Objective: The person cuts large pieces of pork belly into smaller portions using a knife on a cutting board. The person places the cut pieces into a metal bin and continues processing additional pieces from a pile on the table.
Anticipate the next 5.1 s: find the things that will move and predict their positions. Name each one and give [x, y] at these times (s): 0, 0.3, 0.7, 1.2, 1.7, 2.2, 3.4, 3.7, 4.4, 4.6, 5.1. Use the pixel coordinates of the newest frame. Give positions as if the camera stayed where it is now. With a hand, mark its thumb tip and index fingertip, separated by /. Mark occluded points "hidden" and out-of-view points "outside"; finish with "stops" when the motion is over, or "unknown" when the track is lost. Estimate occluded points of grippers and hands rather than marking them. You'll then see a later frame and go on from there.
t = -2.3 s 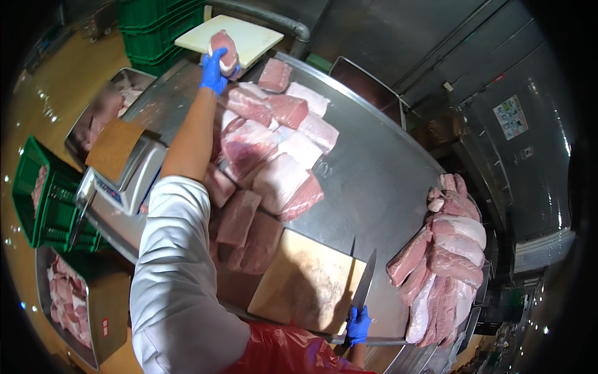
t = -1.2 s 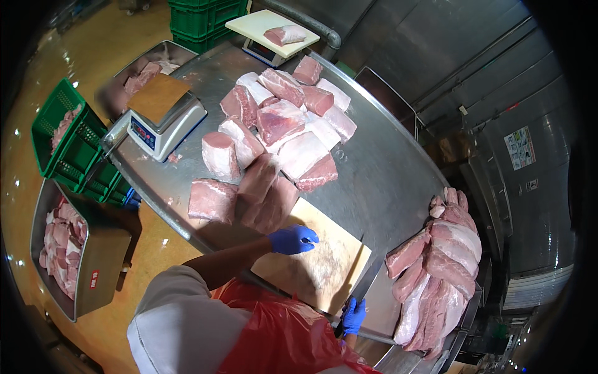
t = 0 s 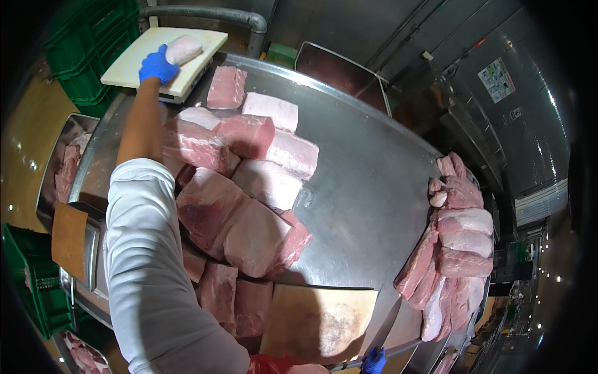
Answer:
butcher knife: [384, 329] [380, 325] [372, 318] [395, 318] [413, 343] [413, 354] [401, 336] [378, 332] [311, 307] [324, 320] [334, 333]
small pork portion: [182, 50] [165, 71] hidden hidden hidden hidden hidden hidden hidden hidden hidden
long pork slab: [464, 263] [464, 263] [464, 263] [464, 263] [464, 263] [474, 259] [328, 315] [313, 315] [321, 312] [320, 309] [342, 296]
left hand: [175, 66]/[163, 45] [146, 85]/[145, 78] [65, 352]/[52, 334] [321, 341]/[328, 335] [402, 287]/[405, 264] [448, 261]/[461, 236] [288, 329]/[293, 324] [187, 339]/[185, 327] [308, 335]/[285, 309] [304, 333]/[282, 309] [285, 328]/[255, 309]
right hand: [365, 353]/[373, 349] [368, 340]/[367, 344] [376, 329]/[375, 328] [389, 334]/[390, 329] [403, 358]/[400, 359] [402, 366]/[398, 367] [390, 356]/[388, 356] [371, 354]/[372, 349] [328, 332]/[328, 327] [340, 339]/[338, 332] [353, 347]/[354, 344]

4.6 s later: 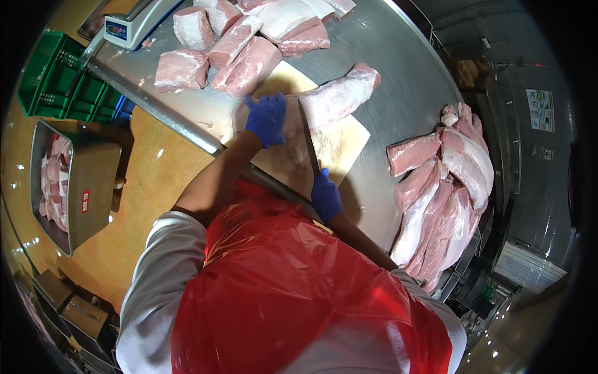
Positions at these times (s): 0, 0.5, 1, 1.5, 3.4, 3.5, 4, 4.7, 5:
butcher knife: [309, 140] [312, 165] [360, 191] [358, 213] [357, 186] [358, 187] [355, 228] [365, 249] [359, 246]
long pork slab: [313, 105] [339, 96] [352, 95] [339, 134] [347, 136] [347, 139] [317, 20] [354, 4] [354, 4]
fat-capped pork portion: hidden [258, 95] [234, 6] stops
left hand: [285, 138]/[277, 93] [271, 106]/[257, 65] [347, 115]/[338, 72] [317, 141]/[338, 113] [339, 146]/[354, 110] [335, 160]/[355, 123] outside/[327, 3] [429, 173]/[443, 153] [449, 172]/[470, 159]
right hand: [315, 174]/[316, 167] [324, 197]/[326, 194] [344, 217]/[345, 219] [340, 234]/[340, 234] [337, 211]/[338, 213] [337, 211]/[339, 213] [334, 244]/[333, 247] [346, 258]/[345, 261] [342, 256]/[339, 259]

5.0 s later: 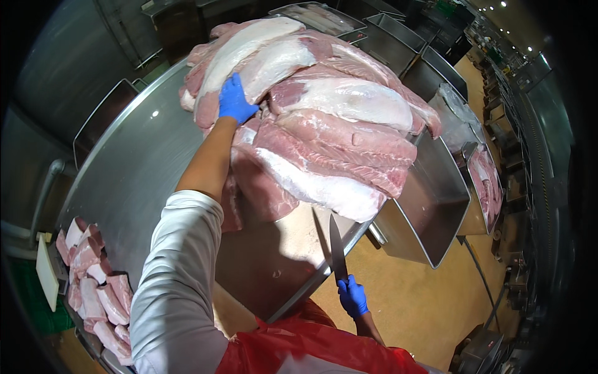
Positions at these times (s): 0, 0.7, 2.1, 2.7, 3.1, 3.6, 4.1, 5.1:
butcher knife: [337, 252] [360, 259] [213, 304] [184, 326] [186, 333] [188, 333] [188, 330] [239, 292]
long pork slab with fat cap: [266, 71] [269, 68] [174, 334] [182, 330] [184, 333] [188, 324] [181, 329] [166, 317]
left hand: [257, 104]/[234, 71] [248, 113]/[227, 91] [226, 356]/[196, 354] [205, 351]/[206, 354] [204, 356]/[198, 359] [196, 360]/[196, 358] [219, 334]/[191, 353] [183, 361]/[178, 358]
right hand: [340, 282]/[344, 283] [356, 290]/[359, 291] [243, 317]/[248, 310] [215, 324]/[214, 318] [213, 323]/[212, 317] [214, 325]/[212, 318] [215, 321]/[212, 315] [267, 284]/[265, 277]

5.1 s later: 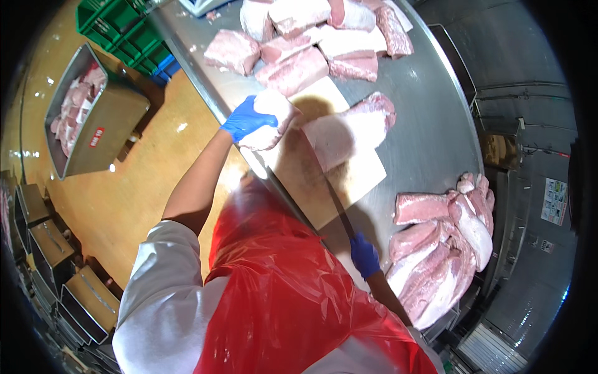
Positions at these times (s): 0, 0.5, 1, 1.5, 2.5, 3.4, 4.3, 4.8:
butcher knife: [338, 206] [358, 183] [370, 211] [361, 207] [388, 167] [343, 167] [313, 161] [304, 133]
long pork slab with fat cap: [349, 131] [349, 131] [359, 130] [356, 165] [344, 163] [328, 163] [331, 159] [331, 149]
white fatty pork end portion: [268, 120] [235, 20] [198, 28] stops
left hand: [275, 116]/[263, 99] [248, 19]/[233, 11] [372, 126]/[381, 95] [333, 168]/[357, 130] [353, 162]/[352, 146] [282, 184]/[290, 137] [295, 185]/[286, 137] [290, 173]/[291, 133]
right hand: [352, 240]/[356, 239] [352, 218]/[356, 217] [350, 237]/[355, 238] [346, 235]/[350, 236] [366, 186]/[363, 180] [337, 207]/[340, 205] [319, 211]/[322, 205] [310, 172]/[312, 169]

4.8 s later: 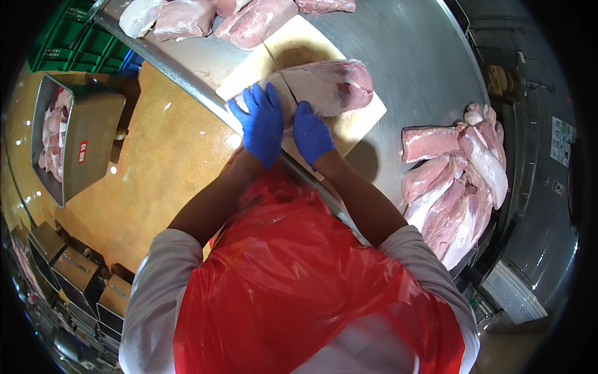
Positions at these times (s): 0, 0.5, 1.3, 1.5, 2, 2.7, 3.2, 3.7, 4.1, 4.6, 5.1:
butcher knife: [283, 79] [325, 161] [362, 101] [358, 93] [344, 95] [358, 164] [368, 139] [376, 163] [367, 108] [371, 129] [378, 247]
long pork slab with fat cap: [316, 90] [331, 92] [331, 92] [335, 92] [331, 88] [277, 63] outside outside outside hidden hidden
thick pork portion: hidden [239, 76] outside stops
small pork trimming: hidden hidden hidden hidden [388, 90] [388, 90] [388, 90] [352, 80] [46, 126] hidden hidden
left hand: [278, 126]/[266, 83] [229, 74]/[240, 60] [302, 45]/[290, 21] [337, 114]/[335, 69] [332, 109]/[336, 69] [271, 52]/[281, 45] outside [329, 59]/[336, 59] [48, 119]/[60, 96] [265, 25]/[263, 11] [440, 154]/[451, 138]
right hand: [299, 120]/[302, 115] [346, 200]/[346, 196] [366, 142]/[371, 144] [364, 132]/[370, 132] [350, 104]/[352, 95] [350, 195]/[353, 195] [354, 173]/[357, 173] [359, 189]/[356, 192] [366, 141]/[366, 143] [356, 170]/[363, 168] [359, 255]/[356, 256]

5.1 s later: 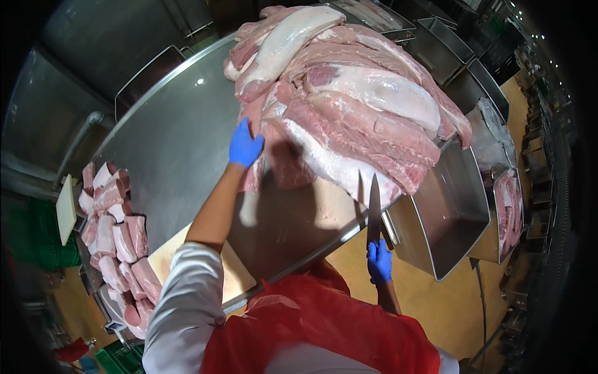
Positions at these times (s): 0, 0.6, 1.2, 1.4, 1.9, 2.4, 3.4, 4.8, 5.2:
butcher knife: [374, 213] [403, 224] [373, 192] [346, 194] [252, 230] [223, 215] [232, 214] [231, 203] [245, 203]
long fat-covered pork slab: [285, 45] [289, 37] [215, 157] [188, 212] [183, 258] [183, 245] [190, 254] [190, 237] [196, 246]
left hand: [260, 134]/[244, 117] [260, 83]/[246, 66] [198, 180]/[192, 171] [184, 238]/[173, 226] [215, 318]/[192, 322] [203, 233]/[171, 227] [206, 297]/[186, 300] [204, 244]/[173, 229] [197, 263]/[200, 255]
right hand: [371, 244]/[373, 245] [394, 249]/[394, 254] [370, 228]/[371, 231] [349, 226]/[352, 229] [278, 253]/[281, 251] [251, 237]/[258, 235] [261, 233]/[265, 231] [252, 235]/[256, 234] [255, 228]/[256, 231]

